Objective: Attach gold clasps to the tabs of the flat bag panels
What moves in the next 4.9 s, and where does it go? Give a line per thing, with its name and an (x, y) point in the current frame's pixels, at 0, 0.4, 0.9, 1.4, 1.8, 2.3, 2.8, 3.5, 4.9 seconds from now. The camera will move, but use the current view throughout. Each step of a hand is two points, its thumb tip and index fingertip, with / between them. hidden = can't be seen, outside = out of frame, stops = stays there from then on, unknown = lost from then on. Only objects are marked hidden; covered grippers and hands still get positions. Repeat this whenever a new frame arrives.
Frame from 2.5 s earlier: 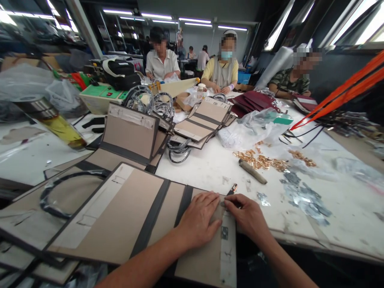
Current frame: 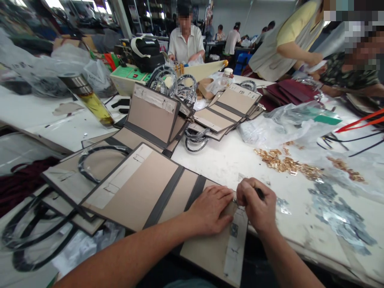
beige and black bag panel with handles: (171, 204) (171, 206) (171, 206) (170, 207) (170, 206) (176, 203) (175, 201) (174, 201) (176, 214)
hand tool with wrapped handle: (257, 193) (260, 190) (246, 191) (255, 193) (266, 195) (272, 223) (270, 223) (262, 224) hidden
small oblong metal backing plate: (236, 202) (236, 202) (236, 202) (236, 202) (236, 202) (236, 202) (236, 202) (236, 202) (252, 190)
left hand: (233, 218)/(239, 195) (233, 220)/(237, 198) (234, 220)/(235, 196) (232, 219)/(236, 197) (214, 277)/(234, 238) (220, 273)/(240, 232) (220, 272)/(239, 230) (219, 273)/(238, 233) (220, 257)/(243, 244)
right hand: (243, 183)/(247, 201) (244, 180)/(249, 198) (237, 182)/(244, 199) (241, 184)/(245, 200) (254, 182)/(256, 196) (285, 200)/(280, 218) (291, 207)/(286, 224) (252, 206)/(257, 228) (272, 272)/(259, 242)

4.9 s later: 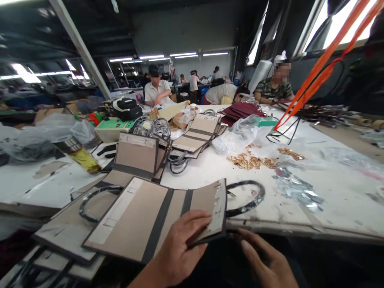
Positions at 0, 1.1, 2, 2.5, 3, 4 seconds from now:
beige and black bag panel with handles: (165, 220) (154, 205) (159, 190) hidden outside (258, 238)
small oblong metal backing plate: (218, 188) hidden hidden (149, 12) (173, 267) (207, 262)
left hand: (204, 242)/(214, 224) (101, 197)/(118, 176) (40, 266)/(139, 190) unknown
right hand: (237, 237)/(234, 226) (121, 243)/(110, 196) (127, 257)/(128, 204) unknown

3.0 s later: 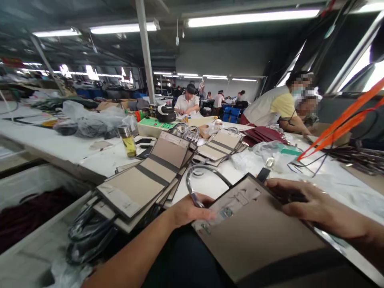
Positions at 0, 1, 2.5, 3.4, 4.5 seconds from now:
beige and black bag panel with handles: (288, 268) (271, 245) (265, 236) (280, 249) (278, 243)
hand tool with wrapped handle: hidden (251, 201) (229, 199) (242, 215) (263, 235)
small oblong metal backing plate: (206, 228) (218, 258) (225, 254) (220, 257) (220, 253)
left hand: (218, 213)/(222, 208) (223, 225)/(224, 237) (225, 222)/(226, 230) (212, 223)/(205, 220) (226, 217)/(230, 201)

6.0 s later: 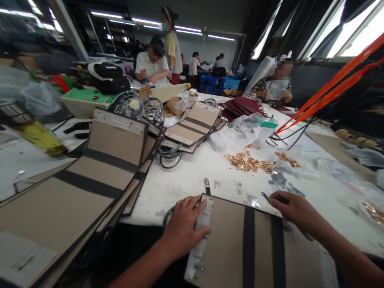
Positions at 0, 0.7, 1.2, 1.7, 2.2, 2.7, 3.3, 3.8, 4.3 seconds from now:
hand tool with wrapped handle: (303, 230) hidden hidden hidden hidden (224, 203) (217, 200) (207, 202) (213, 202)
small oblong metal backing plate: (265, 196) (209, 207) (208, 208) (210, 205) (209, 208) stops
left hand: (205, 231)/(207, 202) (211, 237)/(206, 204) (211, 236)/(206, 204) (205, 205)/(204, 199) (207, 206)/(203, 208) (208, 207)/(203, 207) (208, 207)/(202, 207) (206, 204)/(202, 209) (207, 202)/(202, 207)
right hand: (267, 199)/(271, 207) (212, 210)/(218, 212) (213, 209)/(217, 211) (213, 207)/(216, 210) (213, 203)/(219, 208) (236, 179)/(240, 195) (215, 181)/(223, 200) (200, 183)/(209, 202) (212, 184)/(219, 202)

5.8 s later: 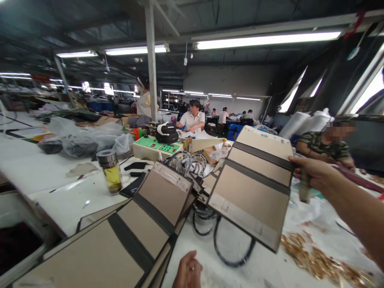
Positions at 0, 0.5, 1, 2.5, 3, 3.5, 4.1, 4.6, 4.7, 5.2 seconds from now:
beige and black bag panel with handles: (141, 228) (141, 228) (142, 244) outside outside outside outside outside outside outside
hand tool with wrapped handle: hidden (254, 210) hidden hidden hidden hidden hidden outside outside outside

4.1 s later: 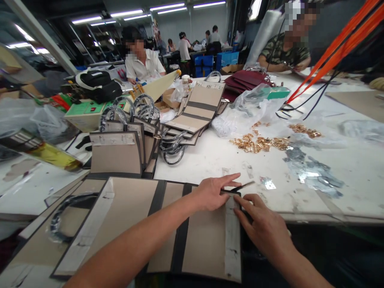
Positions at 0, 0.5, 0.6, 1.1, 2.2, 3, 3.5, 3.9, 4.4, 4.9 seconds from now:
beige and black bag panel with handles: (163, 228) (162, 227) (164, 230) (166, 226) (166, 222) (170, 219) stops
small square metal backing plate: (268, 183) (268, 183) (268, 183) (268, 183) (266, 183) (228, 229) (233, 235) (229, 230) stops
left hand: (226, 196)/(240, 173) (223, 213)/(228, 198) (223, 216)/(227, 197) (224, 213)/(226, 195) stops
right hand: (239, 208)/(235, 196) (236, 208)/(233, 198) (237, 208)/(233, 198) (236, 208)/(233, 198) (272, 186)/(273, 185) (231, 228)/(239, 242) (235, 232)/(245, 248) (230, 229)/(239, 246) (231, 230)/(241, 246) (231, 234)/(230, 226)

